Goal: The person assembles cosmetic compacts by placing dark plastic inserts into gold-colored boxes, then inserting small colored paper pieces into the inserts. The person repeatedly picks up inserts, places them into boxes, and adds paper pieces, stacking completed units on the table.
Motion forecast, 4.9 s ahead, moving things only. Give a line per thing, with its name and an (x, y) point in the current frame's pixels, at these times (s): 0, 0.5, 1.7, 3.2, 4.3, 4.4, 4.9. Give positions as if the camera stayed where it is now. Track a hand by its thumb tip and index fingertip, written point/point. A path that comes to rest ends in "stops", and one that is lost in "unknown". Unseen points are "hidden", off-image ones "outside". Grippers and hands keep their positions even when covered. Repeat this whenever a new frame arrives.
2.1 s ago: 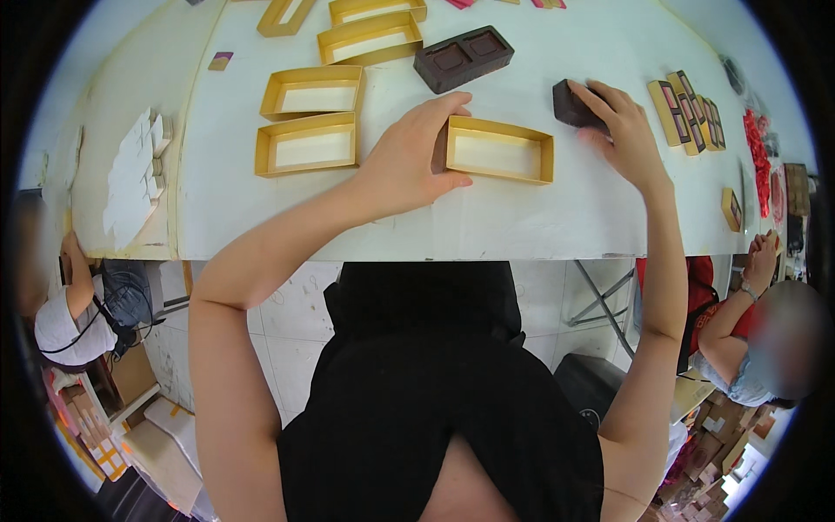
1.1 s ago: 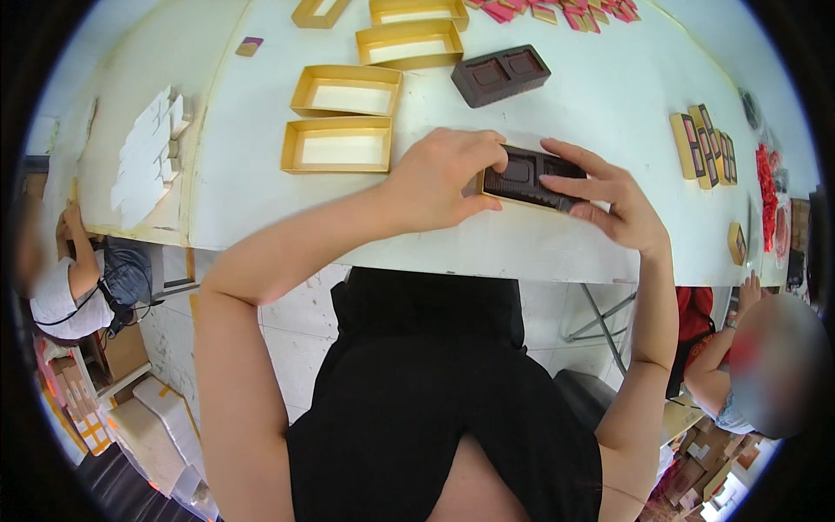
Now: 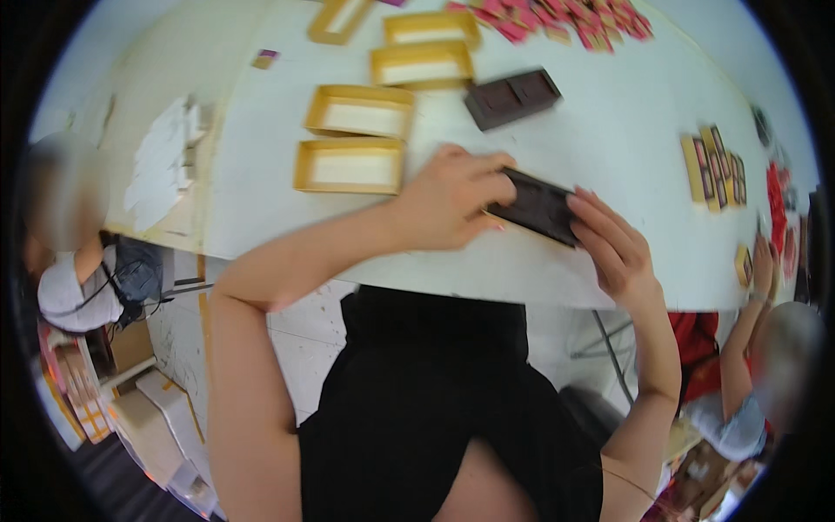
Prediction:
gold box: (532, 215) (534, 197) (565, 211) stops
dark plastic insert: (535, 206) (535, 194) (570, 210) stops
gold box: (360, 112) (360, 112) (551, 135) (549, 128) (542, 114) (544, 118) (540, 109)
dark plastic insert: (513, 98) (513, 98) (603, 123) (552, 119) (544, 106) stops
purple and gold paper piece: (265, 59) (265, 59) (265, 59) (265, 59) (265, 59) (265, 59) (322, 21)
left hand: (494, 228)/(498, 203) (494, 228)/(490, 203) (527, 150)/(551, 95) (508, 137)/(516, 107) (518, 135)/(520, 112) (511, 107)/(513, 78) (320, 32)/outside
right hand: (586, 238)/(583, 226) (580, 233)/(571, 220) (608, 144)/(611, 96) (604, 145)/(583, 123) (592, 160)/(565, 118) (593, 165)/(566, 119) (585, 127)/(574, 94)

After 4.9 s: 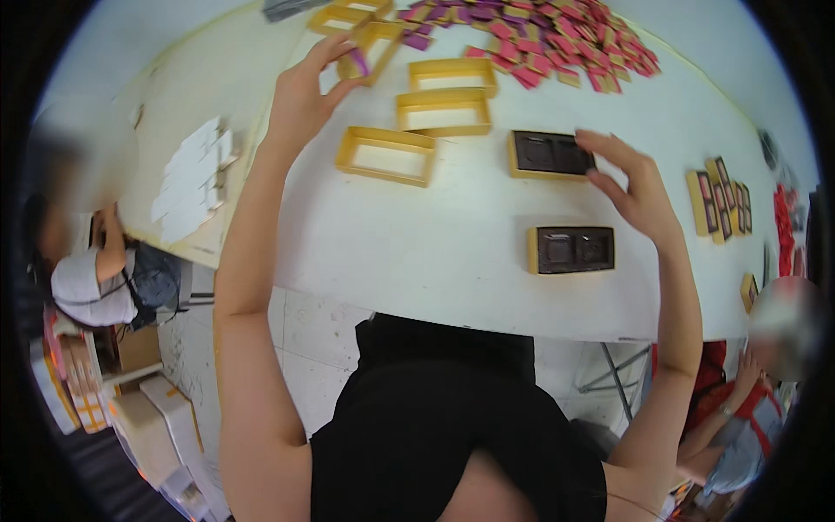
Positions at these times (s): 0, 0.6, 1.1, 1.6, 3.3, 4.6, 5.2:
gold box: (570, 249) (570, 249) (570, 249) (570, 249) (564, 157) (559, 151) (561, 146)
dark plastic insert: (575, 249) (575, 249) (575, 249) (575, 249) (564, 152) (561, 147) (562, 143)
gold box: (551, 155) (563, 156) (559, 157) (554, 158) (703, 178) stops
dark plastic insert: (553, 151) (563, 152) (556, 151) (551, 151) (708, 179) stops
purple and gold paper piece: (355, 63) (534, 148) (543, 150) (549, 154) hidden hidden hidden
pink and gold paper piece: hidden (572, 82) (578, 147) (573, 155) (710, 192) stops
pink and gold paper piece: hidden hidden hidden hidden (595, 117) (574, 139) (574, 139)
left hand: (352, 72)/(348, 36) (538, 171)/(534, 125) (519, 176)/(532, 146) (525, 181)/(541, 151) (537, 172)/(545, 129) (541, 177)/(548, 136) (543, 180)/(536, 109)
right hand: (592, 171)/(583, 140) (570, 84)/(567, 71) (579, 162)/(570, 143) (573, 183)/(566, 152) (586, 114)/(578, 101) (524, 8)/(535, 8) (556, 58)/(565, 59)

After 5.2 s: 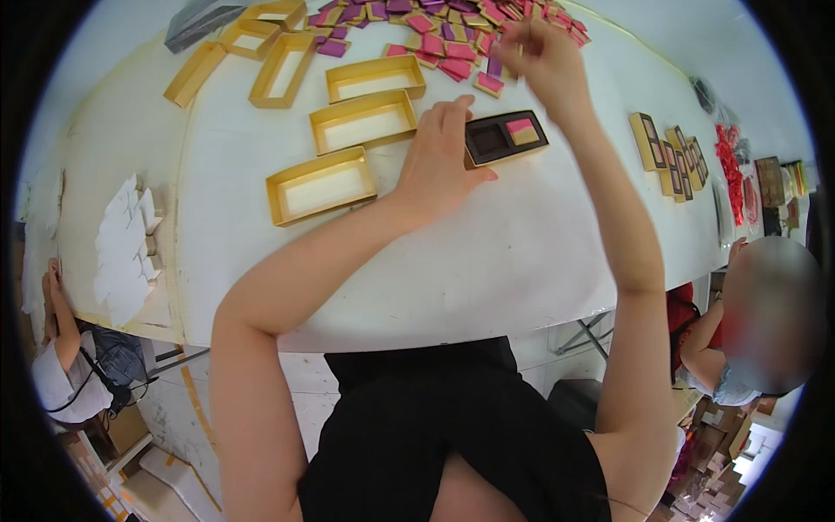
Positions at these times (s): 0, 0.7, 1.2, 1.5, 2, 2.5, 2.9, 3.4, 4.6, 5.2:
gold box: (505, 140) (503, 138) (562, 144) (630, 148) stops
dark plastic insert: (505, 136) (503, 134) (568, 142) (596, 143) (635, 146) stops
pink and gold paper piece: (522, 130) (523, 132) (589, 143) (616, 149) (646, 157) stops
purple and gold paper piece: (497, 63) hidden hidden hidden hidden hidden hidden hidden (629, 139) (629, 139)
clear plastic bag of inserts: (202, 23) (202, 23) (202, 23) (202, 23) outside outside outside outside outside outside
gold box: (364, 121) (364, 121) (364, 121) (364, 121) (364, 121) (364, 121) (364, 121) (364, 121) hidden (598, 264)
gold box: (374, 78) (374, 78) (374, 78) (374, 78) (374, 78) (374, 78) (374, 78) (374, 78) (374, 78) (577, 207)
gold box: (248, 38) (248, 38) (248, 38) (248, 38) (248, 38) (248, 38) (248, 38) (248, 38) (375, 213) (479, 283)
gold box: (277, 14) (277, 14) (277, 14) (277, 14) (277, 14) (277, 14) (277, 14) (277, 14) (395, 136) (478, 222)
left hand: (487, 175)/(471, 103) (483, 164)/(470, 100) (458, 150)/(437, 81) outside outside (220, 21)/outside (228, 22)/outside (244, 8)/outside (339, 170)/(349, 160) (293, 86)/(285, 71)
right hand: (487, 45)/(497, 44) (448, 196)/(477, 140) (552, 161)/(558, 124) (587, 56)/(581, 41) outside (265, 5)/(260, 11) outside outside (499, 105)/(499, 68) (617, 229)/(613, 217)

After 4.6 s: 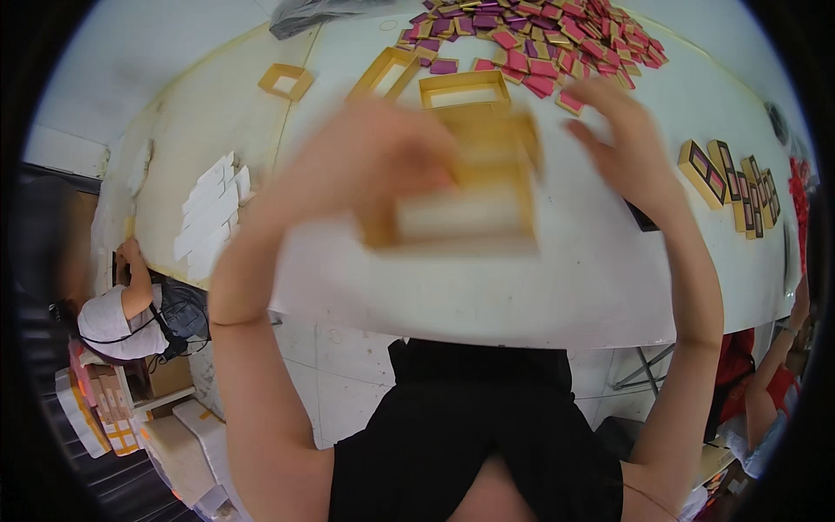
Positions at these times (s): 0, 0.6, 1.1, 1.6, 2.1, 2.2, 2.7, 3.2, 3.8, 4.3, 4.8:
stack of dark plastic inserts: (642, 214) (642, 214) (642, 214) (642, 214) (627, 153) (627, 144) (642, 161) (617, 151) (525, 130) (516, 131) (526, 127)
gold box: (403, 189) (403, 189) (403, 189) (451, 223) (467, 238) stops
gold box: hidden (656, 286) (619, 277) stops
gold box: (465, 93) (641, 225) (626, 226) stops
gold box: (385, 76) (382, 76) (432, 254) (437, 272) stops
gold box: (450, 215) (541, 292) stops
gold box: (470, 146) (544, 232) stops
gold box: (284, 81) (284, 81) (284, 81) (284, 81) (491, 106) (539, 140) hidden hidden (570, 179) (575, 164) (579, 147)
dark plastic insert: hidden hidden hidden hidden hidden hidden hidden hidden (576, 167) (578, 150) (582, 136)
left hand: (420, 173)/(430, 166) (379, 94)/(371, 80) (408, 226)/(407, 218) (445, 228)/(460, 212) (495, 124)/(480, 116) (572, 169)/(555, 158) (655, 190)/(645, 121) (644, 179)/(627, 126) (534, 101)/(534, 108) (531, 102)/(528, 105) (543, 96)/(539, 100)
right hand: (570, 121)/(569, 85) (679, 253)/(676, 239) (635, 260)/(620, 244) (625, 261)/(610, 241) (629, 180)/(644, 122) (629, 173)/(645, 117) (684, 156)/(637, 145) (642, 177)/(637, 132) (606, 184)/(581, 145) (606, 167)/(582, 127) (600, 143)/(594, 119)

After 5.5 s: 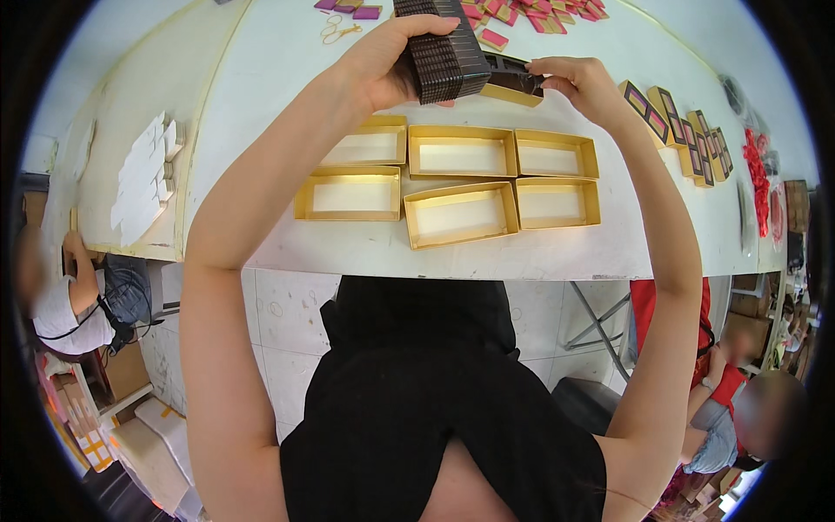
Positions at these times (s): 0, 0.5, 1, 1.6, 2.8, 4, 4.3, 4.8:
stack of dark plastic inserts: (442, 48) (447, 50) (446, 49) (443, 35) (480, 103) (518, 105) stops
gold box: (509, 85) (511, 88) (508, 85) (510, 84) (548, 94) stops
dark plastic insert: (511, 73) (514, 77) (510, 72) (513, 74) (548, 88) (548, 88) (548, 88) hidden
dark plastic insert: hidden hidden hidden hidden (565, 160) (562, 140) (565, 140) (568, 134)
left hand: (461, 25)/(456, 31) (468, 26)/(460, 33) (467, 24)/(463, 34) (467, 21)/(458, 17) (492, 72)/(491, 82) (528, 68)/(531, 77) (527, 68)/(530, 78) (523, 60)/(532, 68)
right hand: (553, 80)/(530, 68) (542, 88)/(528, 73) (528, 86)/(521, 69) (518, 85)/(517, 44) (585, 178)/(571, 132) (572, 152)/(559, 121) (596, 153)/(578, 132) (593, 147)/(580, 125)

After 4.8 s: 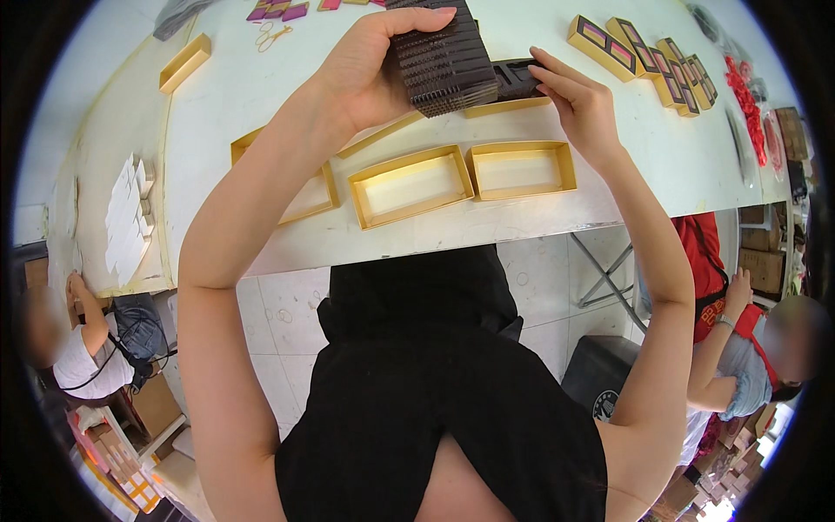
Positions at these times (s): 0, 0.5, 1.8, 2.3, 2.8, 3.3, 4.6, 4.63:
stack of dark plastic inserts: (441, 56) (442, 54) (453, 37) (482, 56) (413, 152) (409, 151) (271, 130) (271, 130)
gold box: (522, 170) (522, 170) (522, 170) (522, 170) (522, 170) (508, 169) (529, 114) (529, 114)
gold box: (509, 90) (508, 83) (507, 69) stops
dark plastic insert: (514, 80) (513, 72) (508, 61) stops
dark plastic insert: hidden hidden hidden hidden (508, 169) (508, 165) (534, 110) (534, 110)
left hand: (436, 12)/(455, 19) (441, 13)/(457, 23) (474, 30)/(461, 18) (495, 60)/(479, 33) (416, 124)/(436, 132) (412, 123)/(435, 130) (245, 94)/(275, 89) (249, 92)/(277, 88)
right hand: (552, 89)/(532, 69) (564, 80)/(537, 66) (488, 34)/(484, 12) (528, 76)/(526, 12) (517, 189)/(501, 136) (491, 197)/(476, 141) (422, 113)/(381, 107) (418, 112)/(376, 104)

